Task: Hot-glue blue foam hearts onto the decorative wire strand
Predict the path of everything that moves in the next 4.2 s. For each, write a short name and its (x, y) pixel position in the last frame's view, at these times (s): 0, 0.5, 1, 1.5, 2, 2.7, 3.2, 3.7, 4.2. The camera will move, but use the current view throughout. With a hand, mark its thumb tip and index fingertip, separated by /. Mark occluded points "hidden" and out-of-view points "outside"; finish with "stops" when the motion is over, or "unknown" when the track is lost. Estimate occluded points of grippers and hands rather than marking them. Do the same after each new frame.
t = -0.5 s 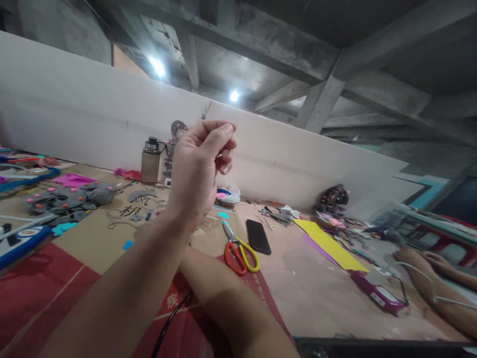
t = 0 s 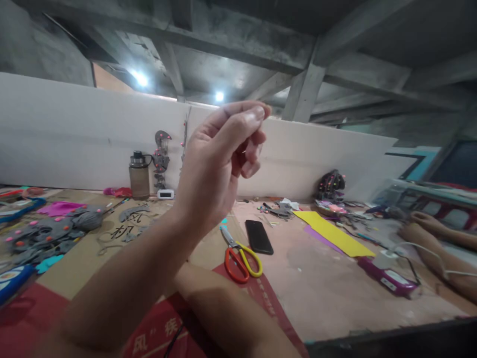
blue foam heart: hidden hidden (154, 234) (152, 236) (160, 229) (171, 227) (169, 230) (160, 216) (155, 213)
gray yarn strand: hidden hidden (152, 285) (151, 285) (152, 283) (163, 275) (163, 275) (167, 279) (166, 271)
left hand: (254, 113)/(266, 123) (159, 179)/(157, 180) (165, 201)/(162, 206) (160, 197)/(157, 202) (169, 212)/(166, 218) (170, 228)/(173, 227) (170, 226)/(171, 228) (159, 214)/(160, 216) (153, 210)/(154, 211)

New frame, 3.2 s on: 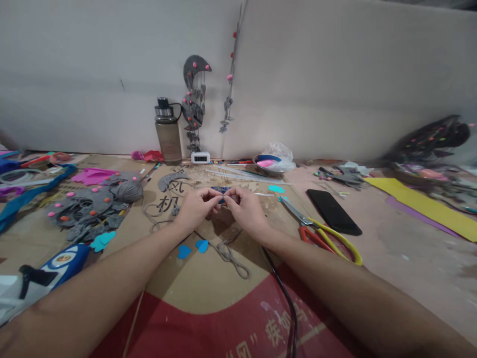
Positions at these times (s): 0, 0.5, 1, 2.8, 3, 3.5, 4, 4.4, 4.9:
blue hot glue gun: (223, 191) (223, 191) (231, 196) (236, 180) (235, 181) (234, 183) stops
blue foam heart: (222, 201) (205, 184) (198, 179) (204, 175) stops
left hand: (223, 196)/(222, 198) (204, 181)/(204, 183) (196, 176)/(196, 177) (205, 172)/(202, 174) (203, 173)/(200, 174) (206, 174)/(202, 175) stops
right hand: (226, 197)/(224, 199) (216, 212)/(209, 217) (231, 195)/(238, 191) (231, 193)/(228, 187) (231, 194)/(229, 188) stops

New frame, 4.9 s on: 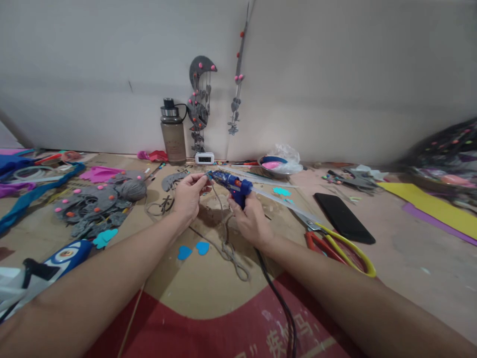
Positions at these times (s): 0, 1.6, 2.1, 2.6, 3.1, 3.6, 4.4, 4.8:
blue hot glue gun: (235, 185) (237, 185) (245, 180) (239, 189) stops
blue foam heart: (209, 176) (209, 176) (203, 174) (214, 178) (215, 179) (226, 186) (227, 188) (228, 190)
left hand: (209, 176)/(207, 176) (209, 175)/(207, 176) (202, 173)/(199, 174) (212, 179)/(211, 178) (214, 180)/(212, 180) (221, 186)/(221, 186) (227, 186)/(225, 186) (228, 187)/(226, 188)
right hand: (232, 198)/(231, 190) (233, 196)/(233, 193) (240, 189)/(241, 191) (241, 184)/(237, 184) (230, 190)/(228, 190) (226, 193)/(231, 187) (233, 188)/(234, 194) (234, 187)/(236, 195)

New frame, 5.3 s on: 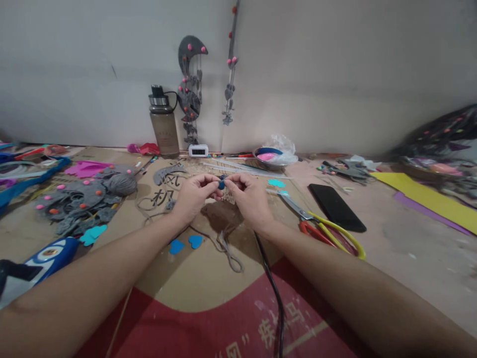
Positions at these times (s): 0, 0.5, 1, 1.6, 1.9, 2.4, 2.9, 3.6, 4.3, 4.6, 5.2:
blue hot glue gun: (227, 179) (227, 179) (227, 179) (227, 179) (227, 179) (227, 179) (227, 179) (227, 179) (234, 185) (233, 180) (230, 167)
blue foam heart: (221, 185) (223, 186) (220, 185) (222, 187) (223, 189) (213, 181) (188, 167) (185, 162) (191, 167) stops
gray yarn strand: (224, 243) (224, 243) (225, 243) (225, 244) (225, 244) (225, 243) (233, 236) (219, 225) stops
left hand: (222, 183)/(221, 183) (224, 185)/(226, 184) (218, 182)/(219, 184) (221, 178)/(222, 182) (223, 188)/(226, 189) (213, 180)/(214, 181) (187, 163)/(185, 165) (183, 160)/(180, 162) (189, 164)/(187, 166) stops
right hand: (227, 181)/(225, 183) (228, 182)/(227, 187) (223, 185)/(222, 182) (229, 182)/(227, 188) (227, 185)/(226, 189) (222, 190)/(218, 183) (219, 187)/(218, 193) (225, 184)/(232, 190) (236, 193)/(239, 195) (238, 188)/(242, 193) (229, 179)/(234, 173)

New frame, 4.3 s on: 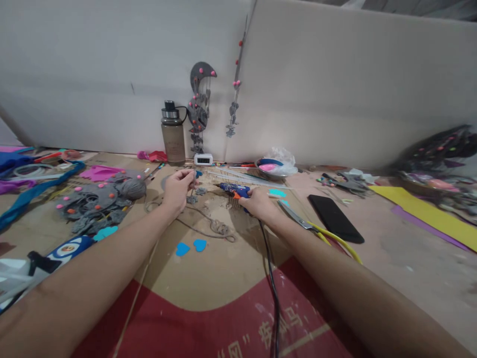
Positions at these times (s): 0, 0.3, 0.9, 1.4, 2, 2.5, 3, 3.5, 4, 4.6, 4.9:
blue hot glue gun: (238, 192) (238, 187) (238, 175) (233, 178) (231, 180) (231, 182) (231, 182) (231, 182) (231, 183) (232, 183) (243, 179)
right hand: (240, 201)/(243, 203) (242, 196)/(246, 200) (234, 187)/(239, 181) (231, 196)/(231, 181) (230, 195)/(230, 185) (229, 196)/(228, 184) (229, 196)/(229, 186) (228, 196)/(228, 185) (229, 197)/(228, 186) (229, 197)/(230, 185) (238, 190)/(239, 186)

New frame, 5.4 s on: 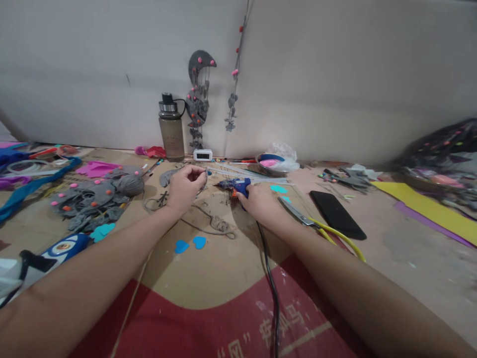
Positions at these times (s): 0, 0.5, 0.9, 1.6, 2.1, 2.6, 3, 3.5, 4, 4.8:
blue foam heart: (208, 173) (209, 175) (212, 174) (215, 177) (216, 178) (217, 180) (219, 181) (216, 182) (219, 185) (206, 181)
left hand: (206, 174)/(206, 174) (207, 173)/(209, 173) (213, 174)/(210, 173) (215, 174)/(213, 174) (217, 176)/(214, 176) (217, 178)/(215, 177) (218, 176)/(218, 180) (215, 180)/(214, 182) (218, 180)/(218, 182) (205, 179)/(206, 182)
right hand: (237, 191)/(245, 197) (210, 179)/(221, 175) unknown

